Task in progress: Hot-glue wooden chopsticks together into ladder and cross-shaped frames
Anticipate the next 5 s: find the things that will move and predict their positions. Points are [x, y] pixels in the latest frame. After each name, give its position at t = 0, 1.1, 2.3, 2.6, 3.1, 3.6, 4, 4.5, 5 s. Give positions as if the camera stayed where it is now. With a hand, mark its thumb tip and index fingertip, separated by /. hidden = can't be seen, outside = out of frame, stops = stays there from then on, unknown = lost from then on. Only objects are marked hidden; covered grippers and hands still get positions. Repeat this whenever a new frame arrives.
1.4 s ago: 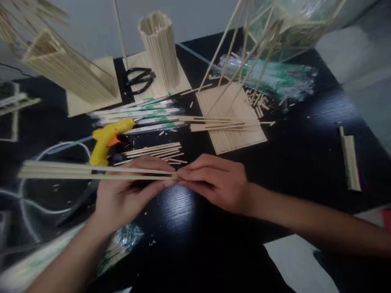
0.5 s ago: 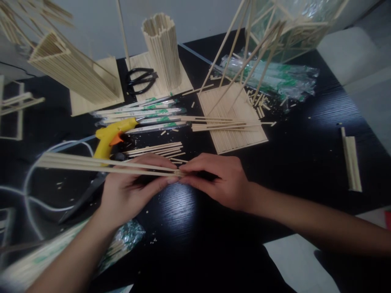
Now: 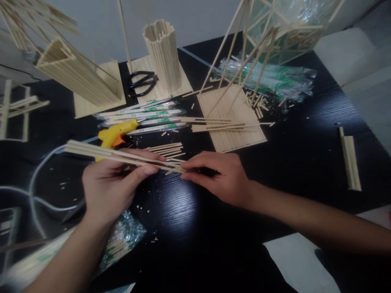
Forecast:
long glued chopstick frame: [125, 158] [168, 160] [187, 155] [187, 156] [190, 155] [184, 155] [175, 147] [168, 146] [164, 147]
left hand: [157, 164]/[156, 161] [171, 167]/[177, 160] [180, 182]/[185, 179] [179, 182]/[184, 179] [180, 180]/[184, 177] [181, 179]/[184, 176] [176, 175]/[179, 172] stops
right hand: [183, 177]/[181, 170] [170, 183]/[171, 170] [182, 160]/[184, 157] [181, 163]/[185, 157] [181, 163]/[187, 157] [181, 159]/[182, 156] [185, 183]/[170, 153] [183, 179]/[173, 162] [182, 183]/[171, 162]

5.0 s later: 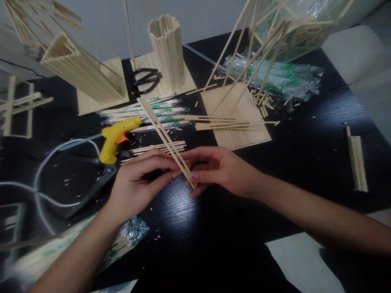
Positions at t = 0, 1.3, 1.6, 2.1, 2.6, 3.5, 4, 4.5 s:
long glued chopstick frame: [169, 144] [161, 145] [163, 146] [162, 148] [156, 160] [143, 157] [137, 153] [143, 152]
left hand: [178, 172]/[184, 169] [179, 173]/[183, 170] [178, 174]/[184, 172] [180, 176]/[181, 166] [180, 177]/[181, 167] [174, 173]/[172, 167] [176, 170]/[173, 162] [174, 166]/[174, 162]
right hand: [187, 181]/[176, 159] [188, 176]/[184, 164] [185, 176]/[187, 167] [184, 176]/[187, 169] [183, 184]/[184, 176] [184, 175]/[183, 176] [181, 187]/[181, 172] [184, 185]/[175, 171]

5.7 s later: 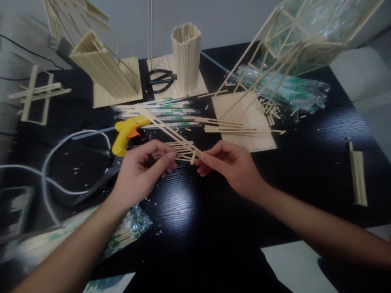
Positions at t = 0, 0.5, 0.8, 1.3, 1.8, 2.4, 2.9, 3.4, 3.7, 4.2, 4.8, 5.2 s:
long glued chopstick frame: [173, 135] [198, 127] [198, 132] [191, 139] [189, 152] [194, 158] [196, 158] [196, 159] [195, 160] stops
yellow hot glue gun: [127, 131] [127, 131] [127, 131] [127, 131] [127, 128] [113, 113] [109, 125] [141, 142] [147, 147] [147, 148] [148, 148] [132, 129]
left hand: [176, 153]/[175, 158] [166, 149]/[168, 154] [167, 150]/[169, 151] [127, 130]/[128, 126] [132, 131]/[124, 147] [121, 129]/[106, 129] [125, 132]/[127, 145] [149, 149]/[147, 152] [154, 154]/[149, 157] [155, 155]/[147, 161] [155, 154]/[149, 157] [144, 137]/[136, 139]
right hand: [200, 159]/[205, 160] [198, 166]/[196, 147] [195, 171]/[197, 154] [193, 178]/[191, 152] [195, 187]/[186, 141] [203, 192]/[189, 136] [205, 191]/[189, 136] [206, 194]/[187, 138] [205, 195]/[187, 139] [206, 197]/[187, 140] [206, 196]/[186, 141] [207, 199]/[186, 142]

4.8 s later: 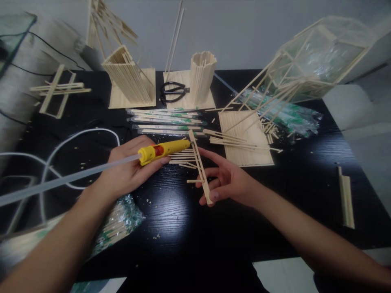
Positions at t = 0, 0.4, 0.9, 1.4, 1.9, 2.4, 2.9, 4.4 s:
long glued chopstick frame: [201, 168] [201, 170] [208, 171] [211, 161] [206, 163] [197, 165] [188, 164] [183, 163]
yellow hot glue gun: [159, 151] [146, 132] [136, 127] stops
left hand: [165, 158]/[158, 160] [156, 141]/[148, 142] [143, 133]/[129, 148] [177, 162]/[178, 162] [178, 164]/[176, 162] [171, 153]/[172, 152] [172, 156]/[176, 155] [167, 157]/[173, 154]
right hand: [210, 202]/[193, 148] [211, 205]/[194, 150] [229, 201]/[197, 152] [227, 195]/[201, 144] [222, 198]/[198, 145] [204, 207]/[193, 152] [192, 206]/[187, 160] [195, 201]/[187, 161]

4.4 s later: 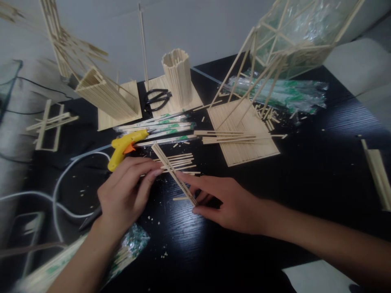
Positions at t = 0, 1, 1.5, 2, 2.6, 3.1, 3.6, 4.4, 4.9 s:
long glued chopstick frame: [175, 174] [173, 176] [174, 175] [173, 175] [173, 175] [174, 176] [174, 176] [178, 183] [177, 184]
left hand: [157, 171]/[161, 167] [155, 171]/[159, 166] [154, 171]/[161, 166] [154, 171]/[160, 166] [154, 171]/[160, 167] [155, 170]/[158, 165] [156, 171]/[159, 166] [163, 175]/[165, 165] [164, 178]/[171, 173]
right hand: [196, 212]/[175, 172] [197, 211]/[174, 176] [195, 210]/[176, 176] [195, 209]/[176, 176] [196, 208]/[175, 176] [195, 211]/[174, 176] [195, 214]/[174, 175] [197, 223]/[174, 172] [198, 222]/[172, 176]

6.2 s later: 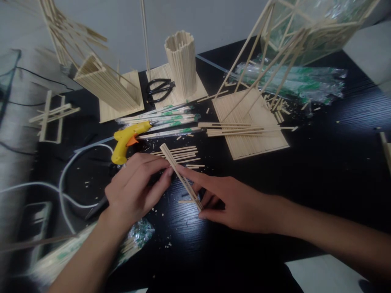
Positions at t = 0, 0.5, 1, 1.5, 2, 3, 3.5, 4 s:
long glued chopstick frame: [182, 177] [182, 178] [182, 177] [182, 180] [183, 182] [184, 182] [184, 182] [188, 218]
short wooden stick piece: [167, 167] [168, 169] [168, 167] [164, 168] [163, 170] [165, 169] [165, 170] [171, 174]
left hand: [169, 171]/[174, 166] [170, 173]/[174, 166] [168, 173]/[174, 165] [169, 170]/[162, 147] [171, 172]/[166, 148] [173, 171]/[165, 173] [174, 171]/[156, 176] [178, 174]/[158, 165]
right hand: [201, 218]/[175, 166] [202, 217]/[174, 168] [202, 220]/[175, 166] [201, 224]/[175, 165] [202, 225]/[175, 167] [203, 223]/[175, 168] [202, 228]/[177, 166] [197, 192]/[185, 165]

